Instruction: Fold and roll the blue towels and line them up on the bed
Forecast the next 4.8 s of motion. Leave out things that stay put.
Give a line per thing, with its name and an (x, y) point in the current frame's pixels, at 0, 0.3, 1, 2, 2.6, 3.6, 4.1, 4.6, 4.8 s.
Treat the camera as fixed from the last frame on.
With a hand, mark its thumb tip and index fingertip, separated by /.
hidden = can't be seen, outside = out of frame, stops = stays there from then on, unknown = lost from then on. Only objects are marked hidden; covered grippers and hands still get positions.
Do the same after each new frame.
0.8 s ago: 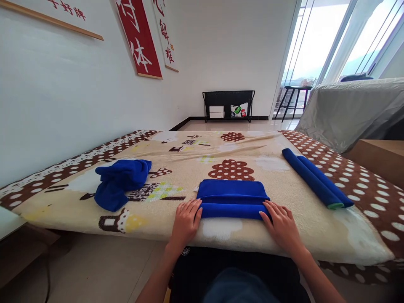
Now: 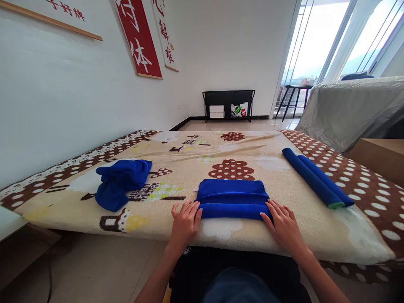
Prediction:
left hand: (200, 210)/(202, 203) (230, 215)/(234, 206) (210, 207)/(210, 199) (229, 210)/(229, 200) (229, 211)/(229, 200) (214, 202)/(214, 197) (209, 198)/(208, 191) (219, 194)/(218, 187) (211, 194)/(208, 187)
right hand: (262, 215)/(266, 203) (240, 215)/(238, 203) (257, 210)/(261, 201) (242, 211)/(242, 201) (242, 211)/(242, 200) (254, 204)/(256, 197) (257, 199)/(260, 192) (248, 195)/(248, 188) (257, 194)/(259, 187)

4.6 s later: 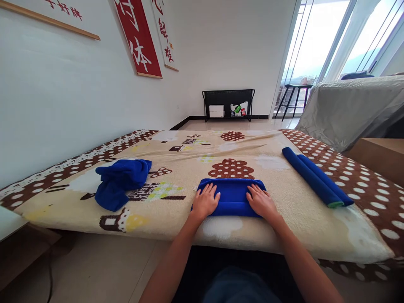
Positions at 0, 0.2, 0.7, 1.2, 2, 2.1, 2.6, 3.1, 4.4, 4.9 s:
blue towel: (232, 198) (232, 198) (232, 199) (233, 201) (232, 203) (232, 202) (232, 202) (232, 203) (233, 209) (234, 206)
left hand: (219, 194)/(218, 187) (211, 193)/(208, 186) (198, 221)/(210, 208) (199, 214)/(208, 209) (210, 199)/(209, 193) (210, 199)/(208, 194) (217, 196)/(214, 189) (198, 221)/(207, 209) (226, 223)/(232, 204) (205, 214)/(210, 203)
right hand: (248, 194)/(248, 188) (257, 193)/(258, 186) (273, 221)/(262, 209) (272, 216)/(264, 209) (254, 202)/(258, 194) (254, 200)/(258, 195) (247, 196)/(249, 190) (271, 219)/(262, 208) (248, 223)/(236, 203) (268, 214)/(258, 201)

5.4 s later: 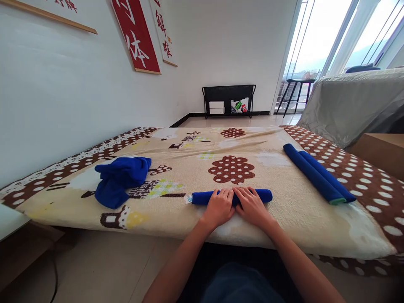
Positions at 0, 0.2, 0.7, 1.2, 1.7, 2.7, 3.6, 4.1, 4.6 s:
blue towel: (232, 197) (232, 198) (232, 199) (233, 207) (235, 203) (254, 176) hidden hidden (320, 129)
left hand: (233, 205)/(235, 193) (222, 206)/(224, 193) (202, 208)/(206, 194) (198, 214)/(202, 202) (200, 213)/(204, 201) (251, 223)/(246, 213) (250, 223)/(250, 211) (250, 221)/(250, 213) (249, 220)/(250, 213)
right hand: (239, 203)/(231, 189) (245, 204)/(240, 190) (264, 206)/(258, 191) (271, 210)/(265, 199) (272, 203)/(268, 194) (258, 155)/(253, 140) unknown

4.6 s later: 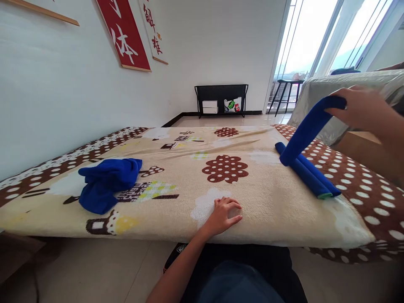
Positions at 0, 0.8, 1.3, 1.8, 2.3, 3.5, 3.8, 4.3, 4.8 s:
blue towel: (308, 129) (287, 163) stops
blue towel: (114, 173) (114, 173) (112, 175) (113, 173) hidden (230, 209) stops
left hand: (243, 219)/(243, 212) (231, 215)/(232, 209) (122, 185)/(111, 183) (140, 180)/(131, 177) unknown
right hand: (321, 108)/(331, 104) (305, 181)/(296, 176) (317, 183)/(312, 170) (319, 186)/(313, 174) (309, 185)/(305, 175) (235, 203)/(236, 204) (234, 206)/(234, 207) (232, 207)/(232, 206) (231, 207)/(235, 210)

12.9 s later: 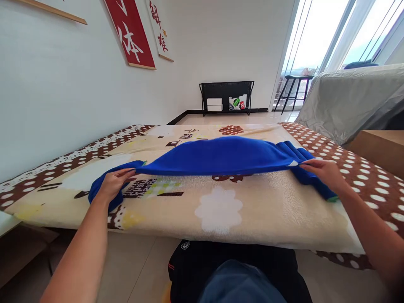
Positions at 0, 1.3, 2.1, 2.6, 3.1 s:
blue towel: (221, 157) (222, 190) (223, 194) stops
left hand: (137, 171)/(136, 170) (117, 219)/(122, 216) (155, 196)/(162, 192) (213, 199)/(214, 186) (149, 206)/(148, 196)

